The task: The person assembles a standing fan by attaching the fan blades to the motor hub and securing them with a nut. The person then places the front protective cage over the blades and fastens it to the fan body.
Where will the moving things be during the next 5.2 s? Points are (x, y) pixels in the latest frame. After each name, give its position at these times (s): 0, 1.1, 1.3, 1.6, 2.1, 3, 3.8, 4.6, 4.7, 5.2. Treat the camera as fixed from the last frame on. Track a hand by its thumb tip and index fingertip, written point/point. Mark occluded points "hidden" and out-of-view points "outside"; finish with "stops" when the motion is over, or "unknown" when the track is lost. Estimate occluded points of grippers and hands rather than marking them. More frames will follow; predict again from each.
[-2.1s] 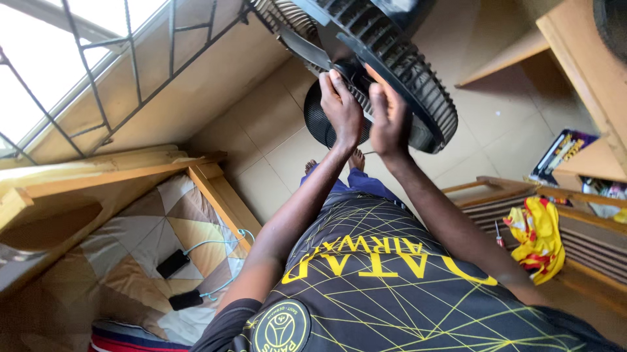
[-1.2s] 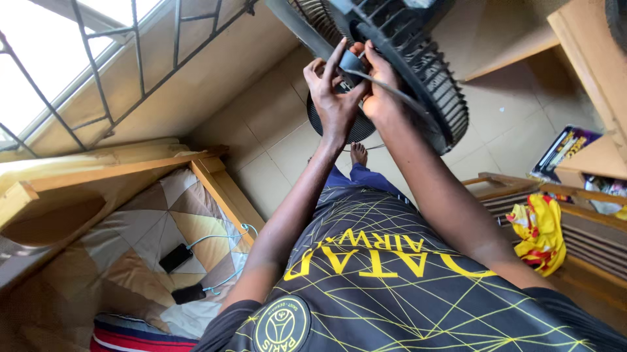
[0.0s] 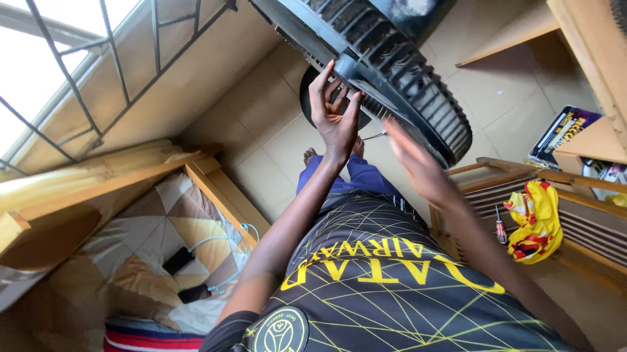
black standing fan with rear cage: (387, 59) (384, 66) (380, 63) (381, 67) (384, 68) (389, 63) (391, 60) (387, 73) (389, 66) (387, 66)
grey three-blade fan propeller: (348, 68) (337, 80) (333, 73) (337, 75) (338, 81) (358, 80) (354, 83) (355, 97) stops
left hand: (361, 94)/(331, 63) (346, 90)/(323, 73) (347, 92)/(318, 71) (348, 87)/(320, 69) (335, 107)/(338, 92) (358, 101)/(345, 71) (351, 109)/(331, 85) (355, 97)/(356, 104) (355, 98)/(355, 96) (351, 99)/(356, 98)
right hand: (399, 149)/(390, 129) (399, 11)/(405, 9) (394, 15)/(400, 9) (394, 18)/(405, 4) (392, 25)/(400, 3) (424, 187)/(404, 170) (373, 72)/(366, 73) (380, 111)/(377, 92) (382, 112)/(378, 92) (379, 105)/(377, 86)

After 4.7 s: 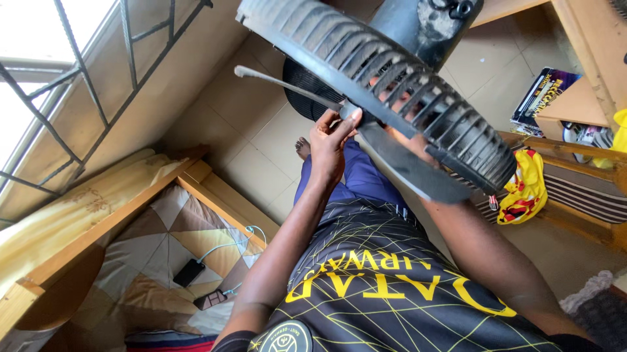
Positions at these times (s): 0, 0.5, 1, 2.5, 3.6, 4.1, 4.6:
grey three-blade fan propeller: (351, 110) (350, 112) (356, 126) (350, 132) (365, 110) (356, 115) hidden
left hand: (353, 115)/(352, 110) (348, 115)/(353, 112) (356, 123)/(354, 111) (338, 111)/(356, 113) (356, 99)/(363, 96) stops
right hand: (382, 126)/(377, 106) (379, 123)/(376, 104) (380, 129)/(381, 105) (386, 108)/(384, 96) (396, 88)/(388, 79) (397, 89)/(388, 80) (396, 91)/(385, 84)

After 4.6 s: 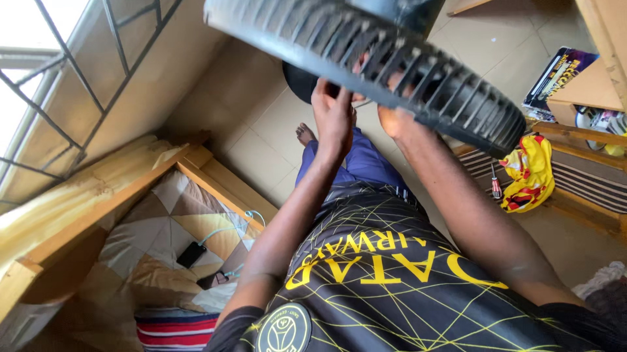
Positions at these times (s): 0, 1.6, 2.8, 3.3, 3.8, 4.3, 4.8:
black standing fan with rear cage: (372, 54) outside outside outside outside outside outside
grey three-blade fan propeller: hidden (366, 35) (356, 31) (349, 9) (350, 15) (350, 41) (336, 74)
left hand: (351, 81)/(355, 77) (387, 49)/(347, 33) (372, 57)/(366, 26) (316, 42)/(313, 23) (335, 14)/outside (380, 24)/(337, 13) (351, 66)/(335, 57)
right hand: (393, 71)/(381, 64) outside outside outside outside outside (460, 100)/(444, 99)

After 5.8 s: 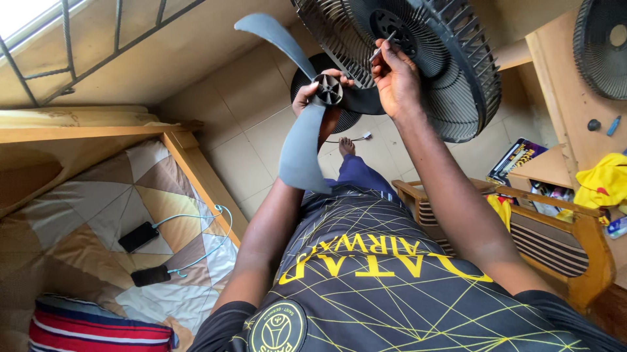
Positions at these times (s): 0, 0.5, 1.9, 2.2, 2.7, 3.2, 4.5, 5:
black standing fan with rear cage: (421, 49) (438, 56) (398, 44) (384, 49) (418, 57) (418, 56) (407, 57) (404, 54)
grey three-blade fan propeller: (328, 91) (299, 108) (351, 79) (343, 79) (339, 70) (348, 68) (342, 55) (349, 60)
left hand: (314, 88)/(338, 74) (279, 109)/(324, 67) (345, 66)/(350, 66) (329, 65)/(350, 72) (321, 59)/(342, 80) (327, 62)/(352, 70) (339, 46)/(344, 36) (330, 47)/(353, 55)
right hand: (388, 45)/(381, 43) (391, 47)/(385, 44) (375, 63)/(372, 59) (380, 82)/(375, 74) (397, 75)/(398, 60) (393, 72)/(387, 59) (381, 76)/(378, 61) (382, 74)/(380, 74)

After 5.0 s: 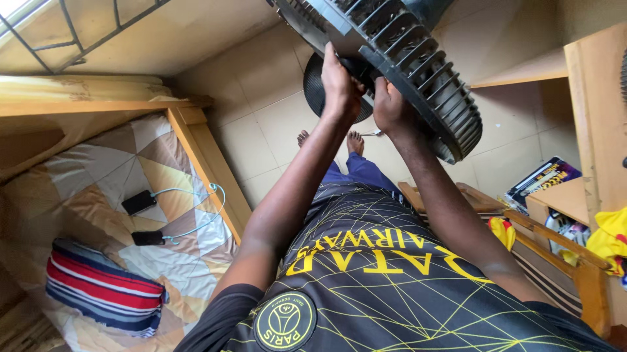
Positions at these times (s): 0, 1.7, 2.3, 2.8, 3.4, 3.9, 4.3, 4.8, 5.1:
black standing fan with rear cage: (402, 59) (397, 48) (387, 44) (393, 39) (399, 31) (395, 37) (378, 40) (380, 31) (378, 29)
grey three-blade fan propeller: (348, 59) (351, 46) (341, 37) (348, 33) (350, 28) (348, 44) (334, 38) (336, 27) (339, 27)
left hand: (329, 43)/(352, 54) (329, 56)/(339, 65) (308, 52)/(330, 74) (325, 75)/(307, 50) (343, 56)/(335, 48) (354, 79)/(337, 45) (316, 77)/(293, 45) (315, 31)/(331, 53) (313, 31)/(328, 33)
right hand: (379, 77)/(378, 76) outside outside outside outside outside outside outside outside

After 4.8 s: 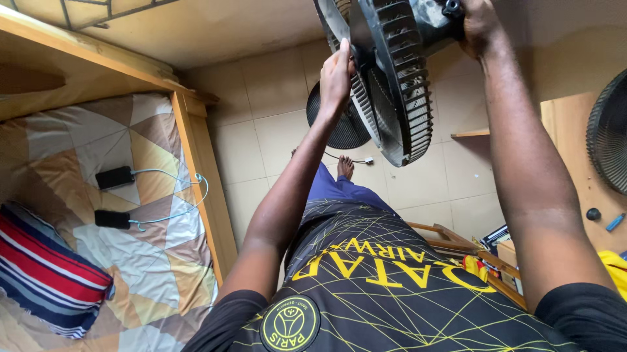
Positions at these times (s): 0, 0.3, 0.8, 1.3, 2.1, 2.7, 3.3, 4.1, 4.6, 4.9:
black standing fan with rear cage: (394, 64) (392, 61) (386, 69) (354, 62) (336, 88) (341, 73) (417, 96) (417, 96) (417, 96) (402, 98)
grey three-blade fan propeller: (355, 54) (357, 54) (350, 62) (335, 85) (311, 122) (323, 119) (378, 87) stops
small round grey blade nut: (593, 214) (593, 214) (593, 214) (593, 214) (580, 214) (569, 214) (415, 197) (350, 106) (346, 97) (350, 96)
left hand: (343, 43)/(352, 67) (342, 42)/(353, 49) (350, 62)/(353, 64) (344, 90)/(353, 86) (314, 100)/(325, 102) (312, 120)/(319, 121) (325, 152)/(328, 155) (345, 113)/(345, 100) (348, 103)/(344, 89) (351, 102)/(348, 86)
right hand: outside/(436, 4) outside/(433, 3) (446, 3)/(436, 11) (528, 86)/(520, 82) unknown

